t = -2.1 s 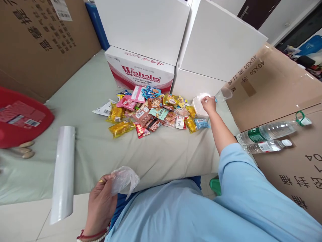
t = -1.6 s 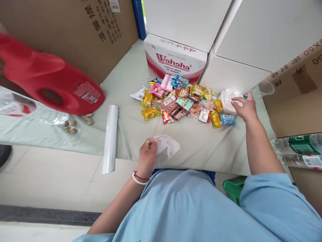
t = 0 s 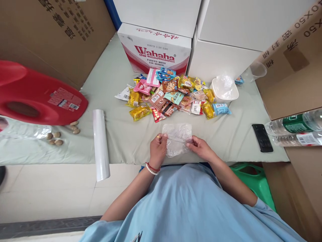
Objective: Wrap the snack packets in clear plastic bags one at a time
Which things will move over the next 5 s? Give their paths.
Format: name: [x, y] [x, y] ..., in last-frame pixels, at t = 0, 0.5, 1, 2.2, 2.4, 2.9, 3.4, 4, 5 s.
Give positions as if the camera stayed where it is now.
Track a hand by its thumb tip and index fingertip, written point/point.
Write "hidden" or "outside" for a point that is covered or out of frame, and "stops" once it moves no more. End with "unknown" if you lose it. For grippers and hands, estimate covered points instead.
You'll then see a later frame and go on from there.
clear plastic bag: [177, 138] [172, 139] [174, 135] [182, 144] [181, 146] [179, 145] [183, 147] [176, 134] [180, 130]
left hand: [167, 134]/[166, 141] [160, 133]/[160, 142] [160, 138]/[158, 138] [167, 135]/[161, 139] [167, 136]/[161, 139] [168, 140]/[163, 142] [175, 142]/[173, 145] [161, 132]/[159, 137] [160, 132]/[164, 133]
right hand: [186, 143]/[187, 142] [179, 148]/[180, 139] [179, 145]/[181, 147] [202, 130]/[204, 126] [197, 139]/[200, 130] [194, 130]/[195, 134] [179, 136]/[183, 140] [191, 136]/[195, 135] [198, 140]/[199, 143]

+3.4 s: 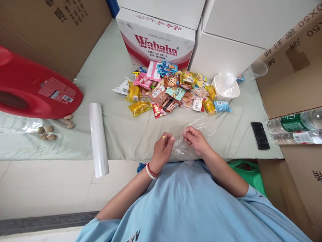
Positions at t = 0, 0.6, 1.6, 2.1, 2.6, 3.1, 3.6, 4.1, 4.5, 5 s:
clear plastic bag: [185, 143] [177, 131] [185, 126] [189, 127] [186, 138] [184, 138] [195, 143] [192, 139] [190, 134] [193, 132]
left hand: [177, 138]/[174, 141] [163, 127]/[160, 132] [162, 127]/[166, 129] [172, 117]/[169, 126] [160, 122]/[160, 132] [156, 122]/[156, 126] [169, 139]/[178, 134] [170, 136]/[169, 134] [167, 144]/[175, 128] [159, 140]/[169, 125]
right hand: [181, 133]/[185, 136] [194, 132]/[197, 132] [199, 137]/[200, 139] [201, 140]/[202, 142] [197, 138]/[198, 128] [190, 163]/[186, 163] [194, 125]/[195, 118] [212, 114]/[212, 114] [181, 155]/[178, 145] [163, 151]/[160, 141]

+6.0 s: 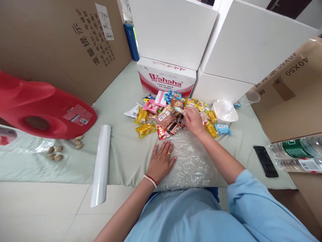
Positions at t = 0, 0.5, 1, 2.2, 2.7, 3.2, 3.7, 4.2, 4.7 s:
clear plastic bag: [187, 161] [187, 161] [187, 161] [187, 161] [187, 161] [187, 161] [188, 161] [193, 154] [188, 152]
mint green snack packet: [180, 111] [186, 157] stops
small pink snack packet: hidden hidden hidden [182, 158] [187, 154] [191, 157] [197, 158] stops
left hand: [175, 157]/[174, 144] [172, 155]/[173, 145] [166, 158]/[167, 147] [169, 160]/[168, 146] [169, 160]/[167, 146] [169, 159]/[168, 146] [163, 183]/[172, 175] [168, 165]/[168, 166] [166, 153]/[166, 148]
right hand: [182, 115]/[179, 113] [180, 152]/[175, 152] [195, 117]/[192, 115] [187, 162]/[180, 153] [188, 162]/[185, 149] [189, 161]/[185, 152] [199, 178]/[193, 158] [212, 164]/[208, 165] [204, 146]/[202, 147]

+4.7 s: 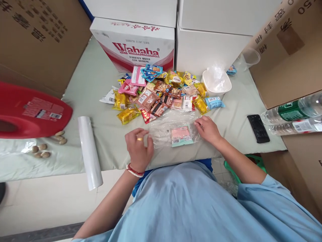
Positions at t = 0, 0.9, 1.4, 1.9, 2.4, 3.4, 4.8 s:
clear plastic bag: [173, 132] [179, 133] [178, 137] [173, 143] [185, 139] [173, 139] [242, 75]
mint green snack packet: [182, 137] [182, 137] [182, 137] [177, 146] [176, 145] [174, 142] [242, 75]
small pink snack packet: [180, 133] [180, 133] [180, 133] [176, 142] [174, 141] [171, 138] hidden
left hand: [151, 136]/[150, 131] [173, 133]/[176, 133] [174, 135]/[174, 136] [149, 127]/[149, 127] [180, 140]/[185, 143] [173, 145]/[173, 142] unknown
right hand: [193, 124]/[192, 125] [180, 120]/[179, 113] [180, 131]/[179, 132] [181, 149]/[173, 149] [185, 158]/[180, 155] [178, 136]/[178, 138] [245, 73]/[245, 75]

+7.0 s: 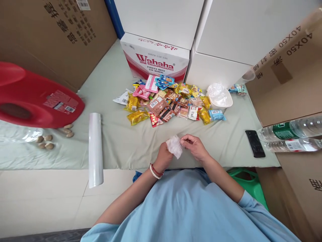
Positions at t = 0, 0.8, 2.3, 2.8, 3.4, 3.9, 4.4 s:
clear plastic bag: [174, 146] [181, 135] [193, 142] [183, 139] [183, 139] [184, 139] [192, 143]
left hand: [182, 145]/[180, 146] [177, 141]/[177, 144] [172, 139]/[173, 138] [175, 141]/[172, 142] [177, 145]/[175, 148] [180, 142]/[177, 143] [182, 141]/[189, 153]
right hand: [180, 141]/[181, 143] [192, 140]/[193, 143] [196, 135]/[196, 138] [200, 144]/[198, 148] [192, 138]/[192, 138] [195, 134]/[195, 134] [194, 138]/[198, 143]

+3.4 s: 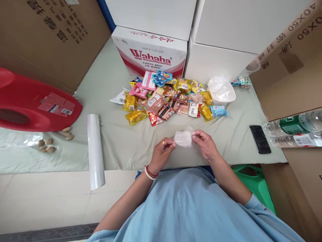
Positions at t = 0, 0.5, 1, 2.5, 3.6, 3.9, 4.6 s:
clear plastic bag: [183, 138] [184, 138] [193, 142] [192, 140] [184, 148] [186, 149] [179, 146]
left hand: [177, 144]/[175, 147] [179, 142]/[177, 142] [182, 141]/[190, 153] [178, 142]/[178, 137] [164, 150]/[169, 142] [166, 147]/[169, 143] [171, 152]/[168, 137]
right hand: [192, 137]/[192, 137] [195, 133]/[196, 132] [194, 137]/[198, 142] [208, 146]/[211, 151] [210, 150]/[212, 156] [217, 151]/[201, 139] [194, 138]/[193, 133]

